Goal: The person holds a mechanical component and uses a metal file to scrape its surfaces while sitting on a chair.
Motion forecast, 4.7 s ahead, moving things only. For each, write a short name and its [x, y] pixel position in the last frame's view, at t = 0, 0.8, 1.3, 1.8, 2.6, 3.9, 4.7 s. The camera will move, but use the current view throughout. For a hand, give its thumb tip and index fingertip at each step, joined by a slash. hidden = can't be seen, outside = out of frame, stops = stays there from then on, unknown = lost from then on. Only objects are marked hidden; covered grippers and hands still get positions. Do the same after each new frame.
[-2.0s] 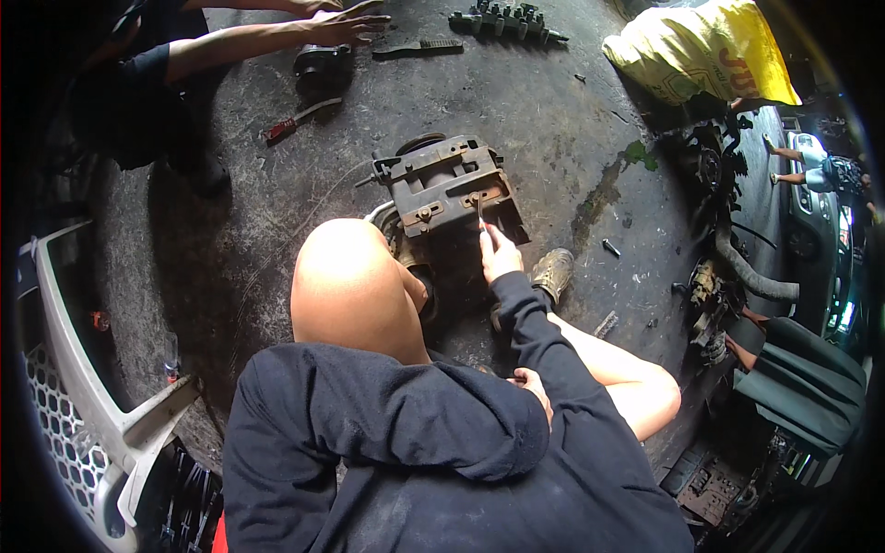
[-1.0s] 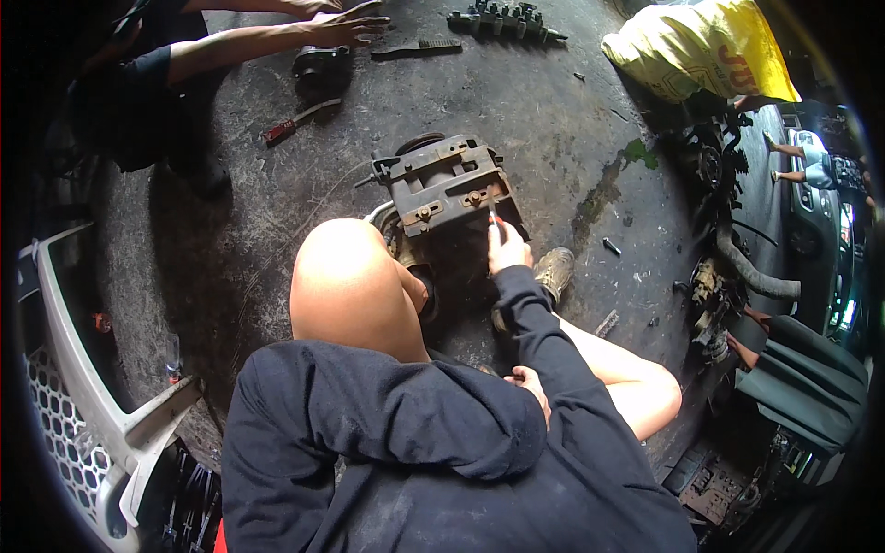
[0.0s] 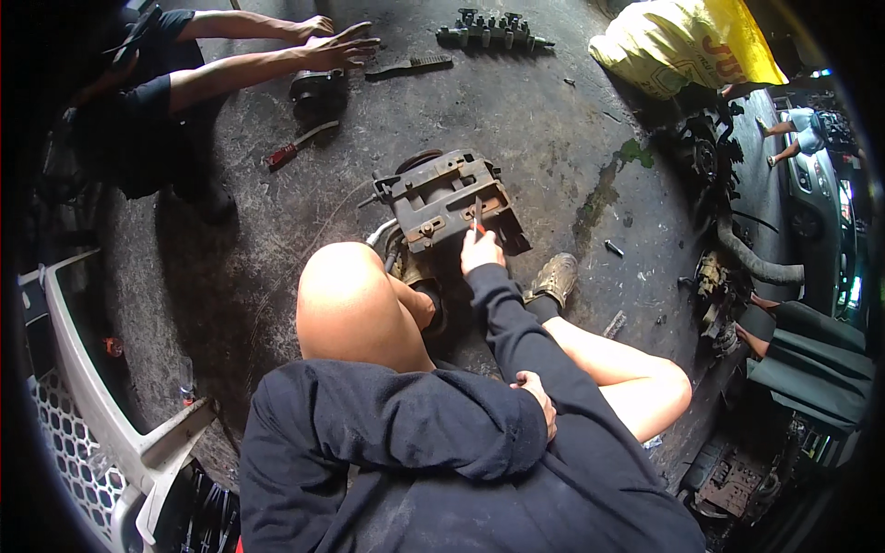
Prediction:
red-handled metal scraper blade: [478, 225] [496, 237] [483, 233] [493, 234] [507, 224] [490, 231] [502, 227]
left hand: [529, 435]/[526, 424] [529, 425]/[518, 414] [526, 404]/[527, 423] [542, 424]/[531, 415] [530, 419]/[519, 411] [535, 418]/[521, 414] [526, 428]/[523, 417]
right hand: [477, 230]/[492, 237] [479, 232]/[490, 245] [478, 233]/[489, 241] [484, 237]/[495, 242] [512, 224]/[505, 240] [497, 228]/[494, 250] [506, 224]/[498, 245]

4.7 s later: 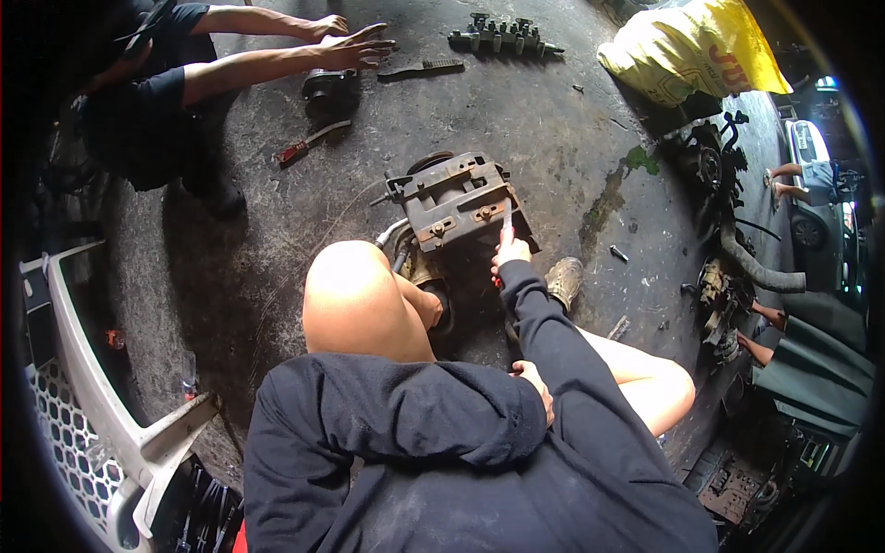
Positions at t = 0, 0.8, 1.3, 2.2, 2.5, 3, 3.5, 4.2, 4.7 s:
red-handled metal scraper blade: [506, 231] [493, 234] [496, 225] [483, 242] [485, 237] [481, 236] [487, 238] stops
right hand: [510, 228]/[502, 249] [489, 245]/[495, 227] [492, 243]/[497, 224] [487, 252]/[490, 238] [484, 252]/[488, 235] [485, 251]/[486, 233] [486, 245]/[491, 243] [489, 236]/[493, 238] [487, 238]/[494, 240]

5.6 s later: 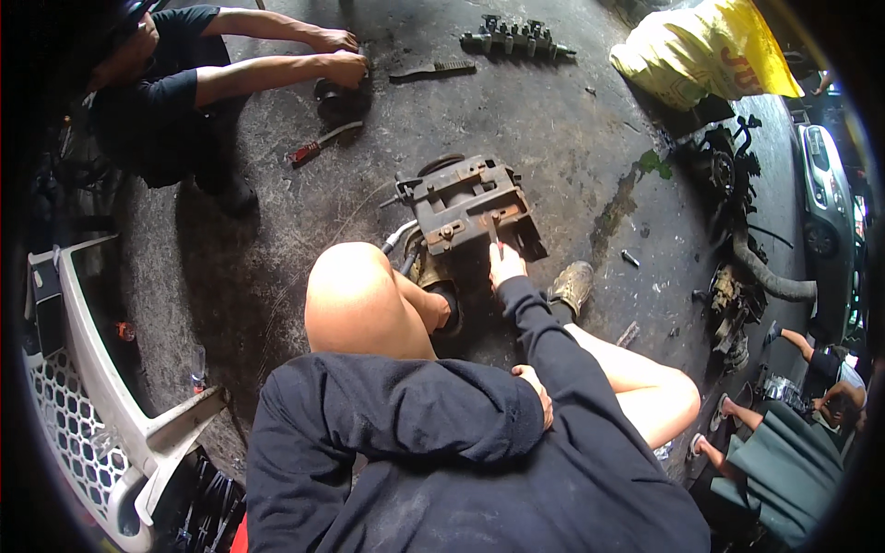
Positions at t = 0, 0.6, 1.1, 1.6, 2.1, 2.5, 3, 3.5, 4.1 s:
left hand: [522, 428]/[522, 418] [529, 414]/[521, 408] [529, 407]/[524, 401] [523, 418]/[515, 410] [528, 420]/[521, 411] [527, 423]/[521, 414] [524, 426]/[523, 415] [526, 418]/[524, 409] [520, 425]/[518, 415]

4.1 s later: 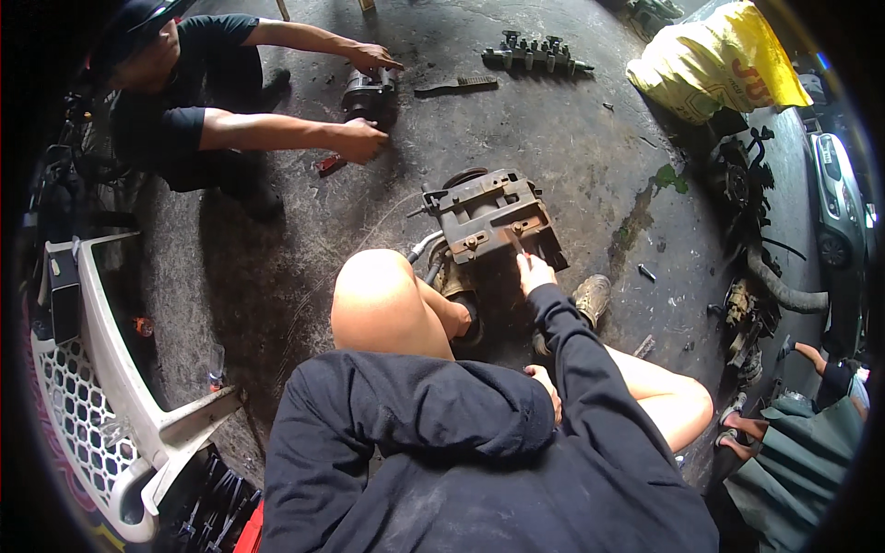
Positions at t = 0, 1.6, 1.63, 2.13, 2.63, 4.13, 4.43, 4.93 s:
red-handled metal scraper blade: [521, 250] [560, 262] [569, 260] [568, 266] hidden [560, 204] stops
left hand: [542, 435]/[541, 424] [517, 365]/[526, 379] [521, 366]/[530, 379] [528, 357]/[542, 362] [516, 361]/[531, 376] [536, 403]/[539, 382] [545, 400]/[547, 381] [538, 399]/[539, 382]
right hand: [522, 253]/[528, 257] [522, 250]/[530, 253] [526, 251]/[534, 255] [525, 244]/[531, 247] [510, 272]/[512, 271] [541, 239]/[540, 235] [539, 262]/[539, 261] [493, 304]/[510, 291]

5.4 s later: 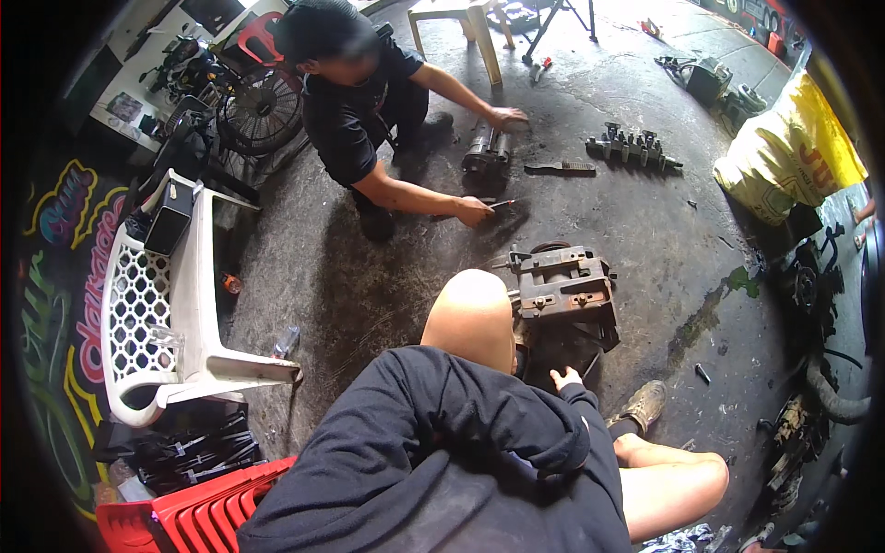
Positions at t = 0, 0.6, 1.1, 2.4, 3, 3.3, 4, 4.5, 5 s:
dark long-handled wire brush: [682, 443] [682, 443] [682, 443] [682, 443] [682, 443] [682, 443] [676, 455] [671, 315] [576, 293]
left hand: [556, 457]/[560, 444] [553, 462]/[556, 451] [553, 462]/[554, 452] [512, 488]/[519, 476] [496, 489]/[509, 457] [495, 484]/[497, 445] [518, 456]/[534, 433] [683, 497]/[705, 482] [413, 426]/[271, 399]
right hand: [550, 370]/[568, 366] [545, 369]/[562, 367] [549, 395]/[570, 383] [588, 386]/[589, 392] [582, 401]/[588, 399] [655, 393]/[649, 391] [651, 454]/[647, 461] [642, 346]/[640, 352] [579, 339]/[580, 344]

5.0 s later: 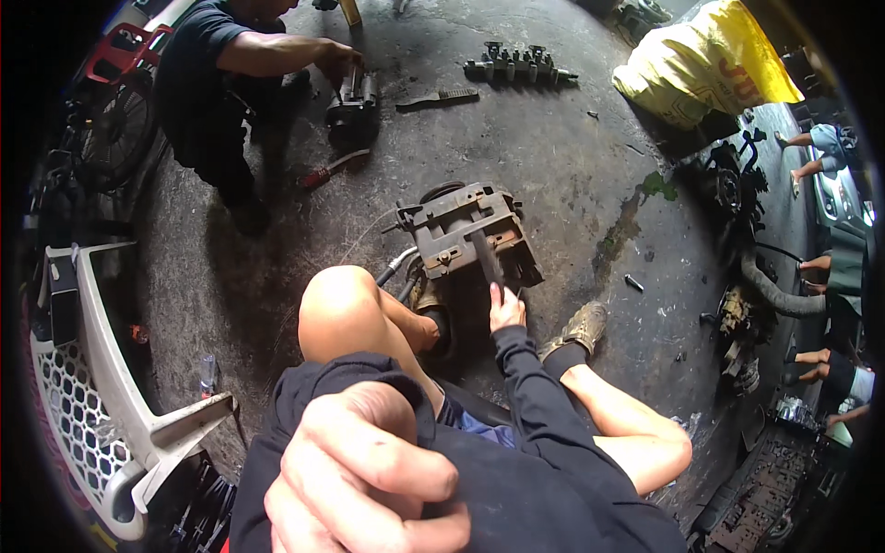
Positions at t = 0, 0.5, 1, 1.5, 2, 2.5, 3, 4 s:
dark long-handled wire brush: [488, 261] [479, 243] [463, 280] [460, 277] [482, 275] [442, 274] [456, 241] [486, 248]
right hand: [495, 283]/[498, 286] [485, 255]/[491, 271] [467, 286]/[476, 300] [462, 291]/[465, 308] [490, 289]/[488, 311] [461, 294]/[468, 303] [485, 265]/[495, 280] [495, 268]/[504, 272]

